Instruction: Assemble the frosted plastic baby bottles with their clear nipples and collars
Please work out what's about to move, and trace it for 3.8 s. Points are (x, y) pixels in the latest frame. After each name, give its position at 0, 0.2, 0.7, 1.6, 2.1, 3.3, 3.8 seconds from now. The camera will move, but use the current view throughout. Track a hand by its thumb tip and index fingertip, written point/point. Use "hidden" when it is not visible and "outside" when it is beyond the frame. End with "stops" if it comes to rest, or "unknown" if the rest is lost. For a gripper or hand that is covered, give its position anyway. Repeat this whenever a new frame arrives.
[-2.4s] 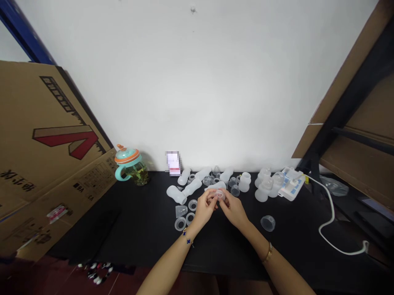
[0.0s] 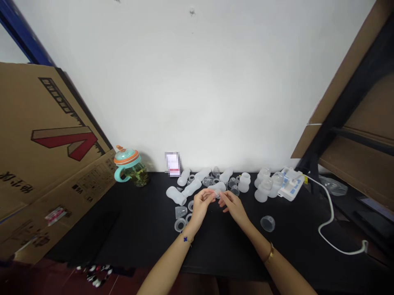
right hand: (220, 193)/(220, 200) (219, 193)/(218, 203) stops

